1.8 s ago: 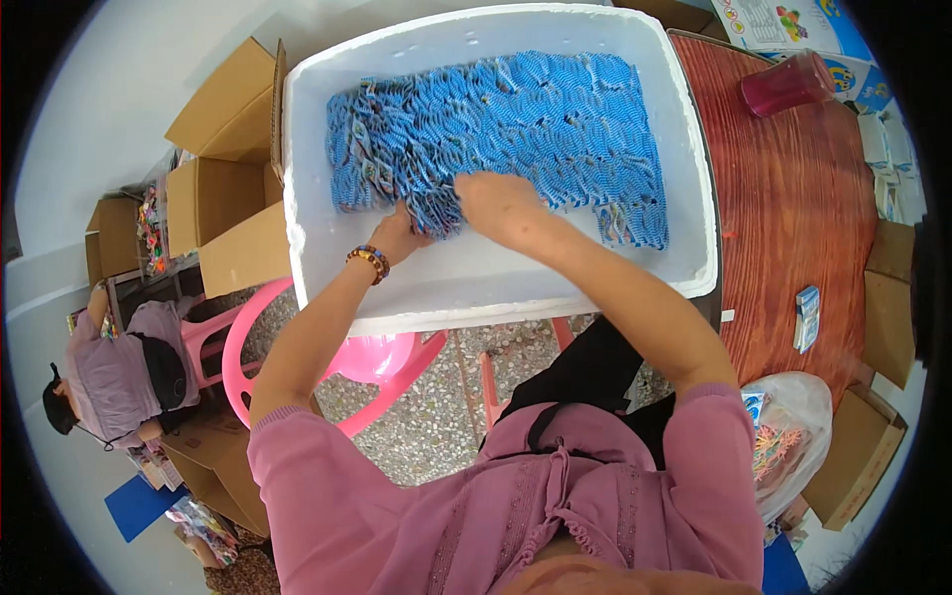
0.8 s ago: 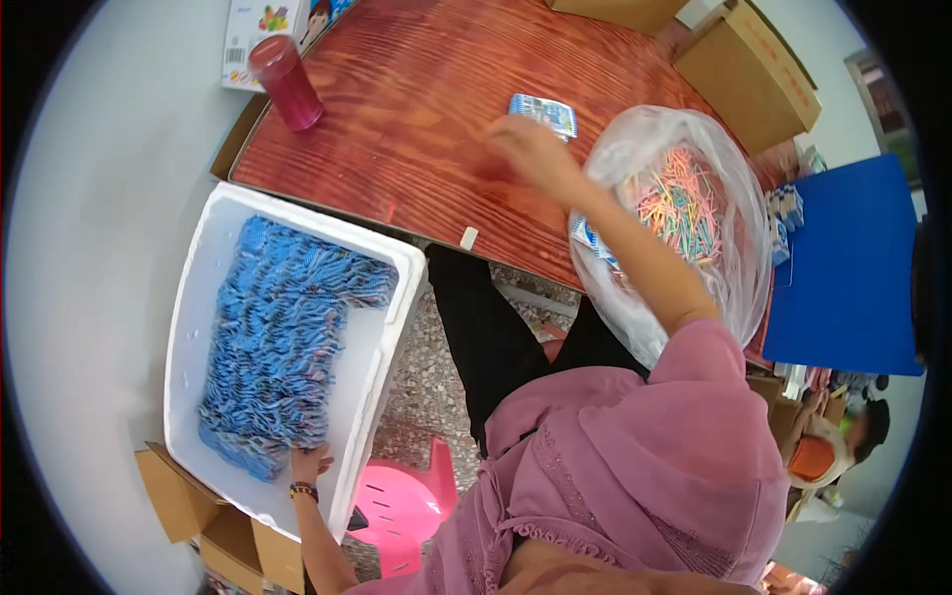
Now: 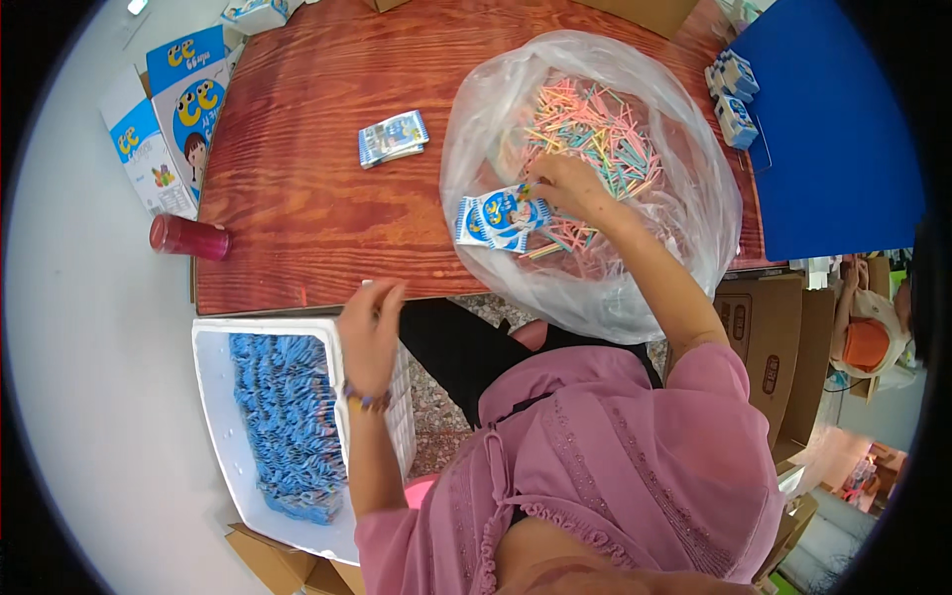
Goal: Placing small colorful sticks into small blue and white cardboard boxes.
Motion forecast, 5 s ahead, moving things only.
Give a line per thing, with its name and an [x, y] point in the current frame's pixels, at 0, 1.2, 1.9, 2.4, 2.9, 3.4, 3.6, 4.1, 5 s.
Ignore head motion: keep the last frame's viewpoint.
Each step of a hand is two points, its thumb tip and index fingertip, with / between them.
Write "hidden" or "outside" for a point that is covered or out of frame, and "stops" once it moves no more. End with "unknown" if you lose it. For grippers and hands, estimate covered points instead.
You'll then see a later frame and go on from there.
left hand: [392, 294]/[387, 287] [489, 190]/[494, 189] [485, 199]/[499, 200] [477, 211]/[494, 212] [482, 211]/[496, 213] [477, 214]/[488, 216] [483, 211]/[494, 213] [483, 217]/[493, 218] [489, 215]/[502, 213]
right hand: [531, 195]/[535, 187] [538, 185]/[551, 193] [554, 220]/[537, 202] [573, 116]/[574, 111] [570, 112]/[573, 105] [584, 119]/[579, 114] [598, 114]/[594, 107] [599, 144]/[592, 138] [597, 131]/[586, 125]

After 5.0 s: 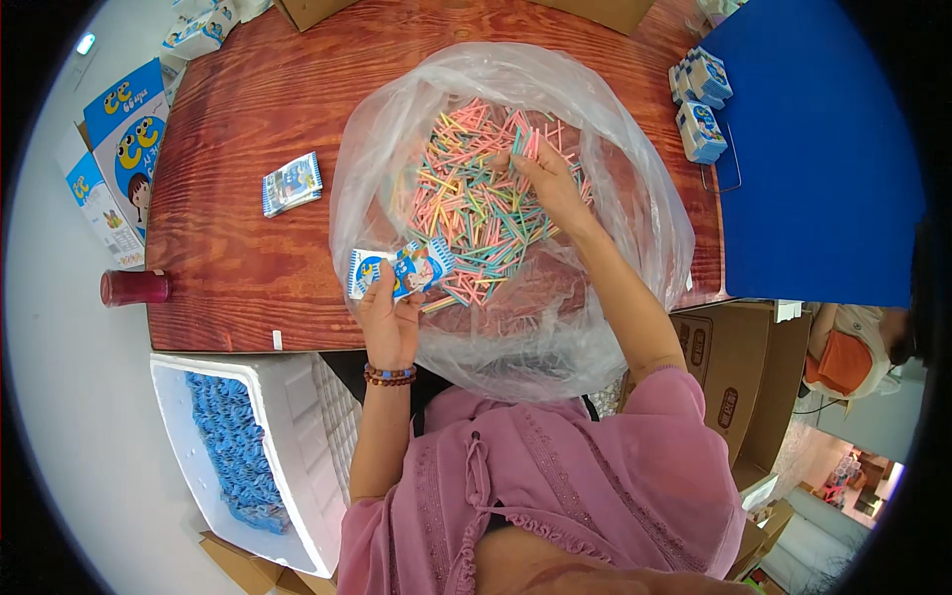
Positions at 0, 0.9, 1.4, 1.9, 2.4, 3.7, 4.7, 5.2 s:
blue and white candy packet: [418, 268] [424, 266] [427, 264] [438, 254] [441, 247] [428, 235] [419, 244] [415, 247]
bunch of colorful sticks: [525, 144] [521, 164] [535, 162] [537, 165] [533, 155] [475, 218] [447, 219] hidden
left hand: [381, 268]/[396, 264] [388, 265]/[400, 267] [389, 261]/[404, 264] [402, 251]/[416, 255] [406, 243]/[420, 247] [388, 237]/[413, 229] stops
right hand: [514, 159]/[503, 152] [511, 164]/[502, 160] [526, 155]/[516, 159] [545, 135]/[536, 141] [537, 123]/[525, 131] [471, 190]/[447, 193] [438, 201]/[401, 183] [426, 211]/[403, 184]

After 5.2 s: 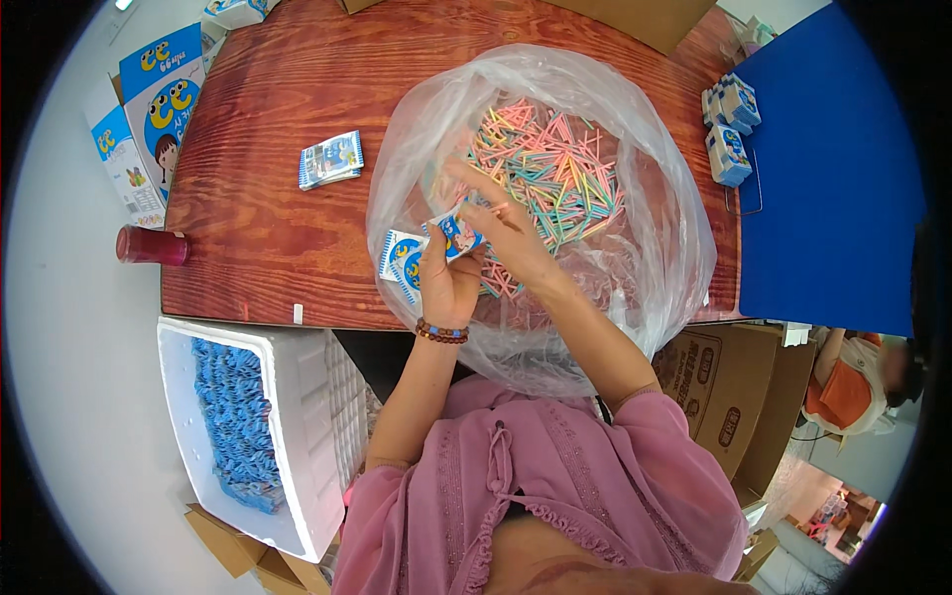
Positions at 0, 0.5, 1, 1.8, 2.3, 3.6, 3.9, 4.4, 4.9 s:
blue and white candy packet: [458, 232] [442, 228] [454, 231] [435, 222] [424, 216] [332, 184] stops
blue and white candy packet: [402, 257] [402, 257] [402, 257] [402, 257] [402, 257] [434, 259] [429, 263] [434, 239] [441, 241]
single pink stick: hidden hidden [585, 167] [456, 183] hidden hidden hidden hidden hidden
left hand: [429, 225]/[451, 217] [416, 227]/[438, 227] [427, 230]/[446, 222] [402, 227]/[423, 210] [393, 225]/[413, 207] [423, 261]/[409, 244] [419, 252]/[405, 242] [421, 240]/[424, 236] [411, 232]/[421, 232]
right hand: [476, 196]/[453, 169] [559, 165]/[556, 163] [579, 169]/[584, 175] [454, 208]/[448, 203] [444, 198]/[434, 176] [451, 240]/[456, 224] [444, 242]/[442, 234] [459, 232]/[454, 229] [470, 264]/[458, 232]

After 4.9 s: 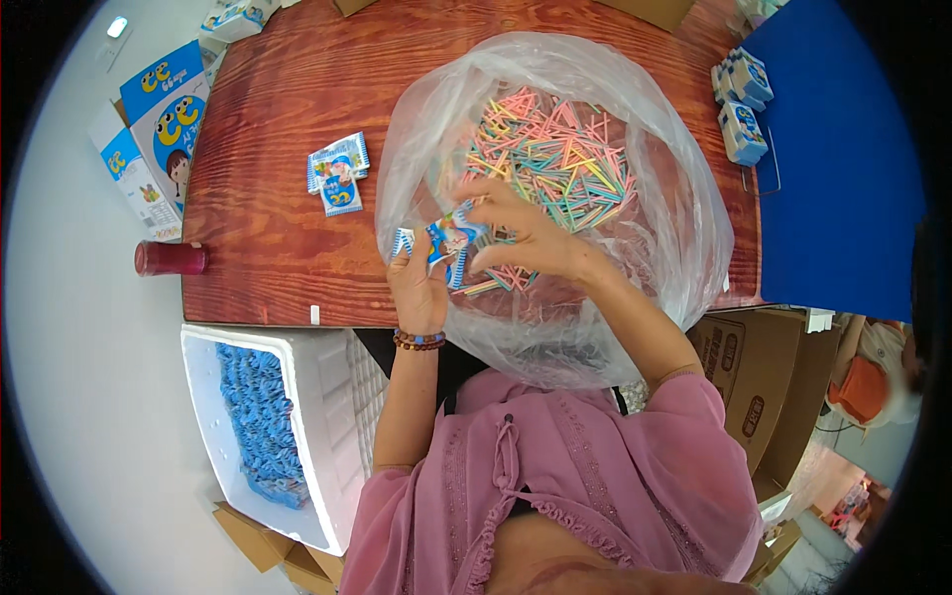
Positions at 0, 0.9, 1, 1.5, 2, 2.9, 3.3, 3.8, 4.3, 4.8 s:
blue and white candy packet: [451, 237] [438, 250] [441, 251] [437, 251] [446, 251] [447, 250] [454, 250] [482, 223] [477, 224] [470, 224]
bunch of colorful sticks: hidden hidden hidden hidden hidden [574, 160] [563, 170] [580, 157] [553, 179] [514, 199]
left hand: [420, 229]/[429, 229] [412, 248]/[422, 246] [412, 249]/[422, 245] [409, 252]/[420, 248] [413, 251]/[423, 248] [411, 253]/[424, 246] [414, 251]/[426, 246] [445, 228]/[460, 225] [438, 229]/[457, 223] [432, 224]/[455, 216]
right hand: [478, 259]/[464, 228] [567, 149]/[556, 136] [564, 148]/[556, 139] [588, 166]/[573, 148] [578, 163]/[569, 150] [572, 147]/[561, 141] [548, 168]/[545, 167] [578, 148]/[553, 146] [550, 172]/[534, 167] [509, 196]/[485, 186]

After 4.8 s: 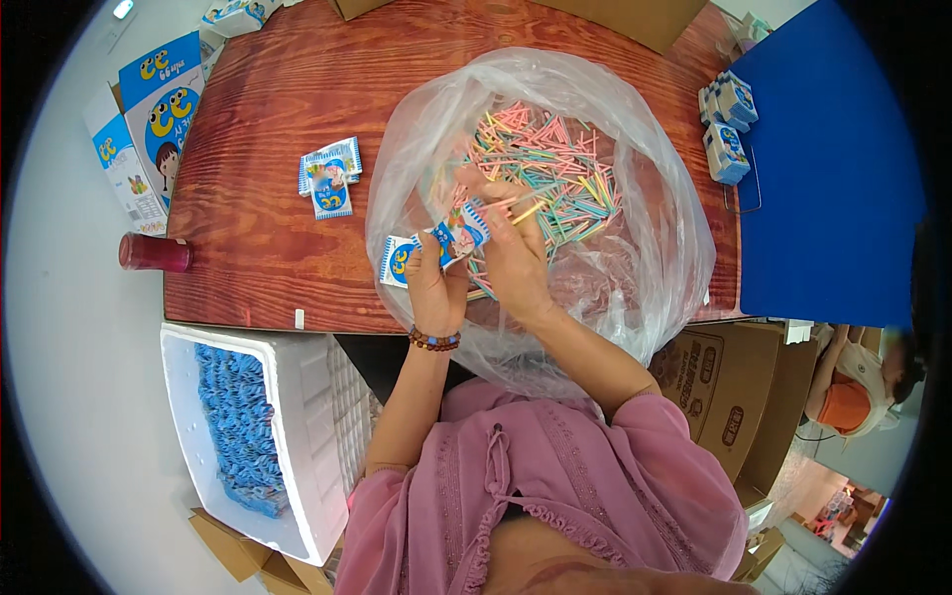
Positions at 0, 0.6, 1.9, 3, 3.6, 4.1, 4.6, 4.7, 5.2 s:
blue and white candy packet: [458, 234] [460, 222] [332, 199] [334, 210] stops
blue and white candy packet: [399, 260] [399, 260] [419, 263] [410, 245] [432, 251] [446, 250] stops
left hand: [422, 233]/[445, 225] [429, 221]/[444, 208] [407, 264]/[390, 246] [401, 242]/[399, 242] [417, 246]/[421, 243] [413, 242]/[421, 237] [420, 249]/[432, 244] stops
right hand: [502, 206]/[478, 196] [485, 194]/[458, 170] [332, 172]/[329, 155] [436, 229]/[431, 229] [458, 243]/[458, 247] [474, 264]/[468, 255] [586, 190]/[591, 178] [596, 188]/[605, 178] [592, 204]/[591, 188]

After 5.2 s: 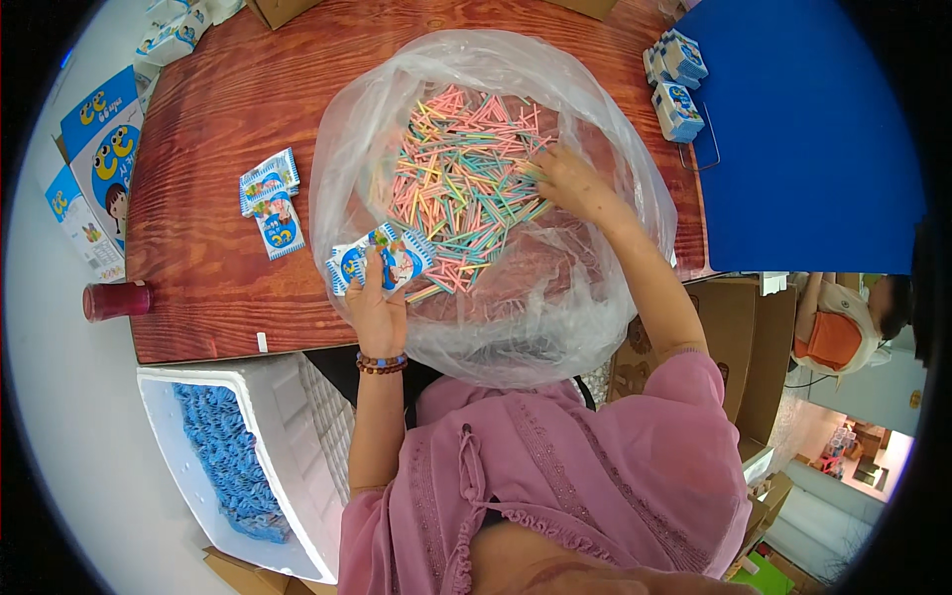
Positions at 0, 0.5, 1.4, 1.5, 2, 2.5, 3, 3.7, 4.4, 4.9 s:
blue and white candy packet: [399, 256] [401, 256] [398, 247] [399, 246] [394, 239] [355, 231] [304, 232] [281, 230] stops
blue and white candy packet: [345, 266] [345, 266] [345, 266] [345, 266] [345, 266] [345, 266] [345, 266] [361, 269] [356, 248] [382, 249]
bunch of colorful sticks: hidden [537, 149] [445, 199] [442, 204] [412, 209] hidden hidden hidden hidden hidden
left hand: [367, 255]/[377, 248] [372, 255]/[380, 246] [369, 244]/[389, 233] [366, 245]/[386, 234] [358, 244]/[371, 232] [321, 246]/[347, 212] [285, 264]/[285, 254] [358, 254]/[339, 245] [338, 245]/[327, 236] [370, 241]/[373, 237]
right hand: [542, 180]/[539, 164] [540, 163]/[542, 159] [441, 191]/[418, 180] [435, 199]/[416, 184] [406, 214]/[393, 179] [361, 251]/[356, 206] [307, 217]/[318, 221] [389, 243]/[390, 225] [380, 208]/[373, 201] [399, 232]/[401, 231]

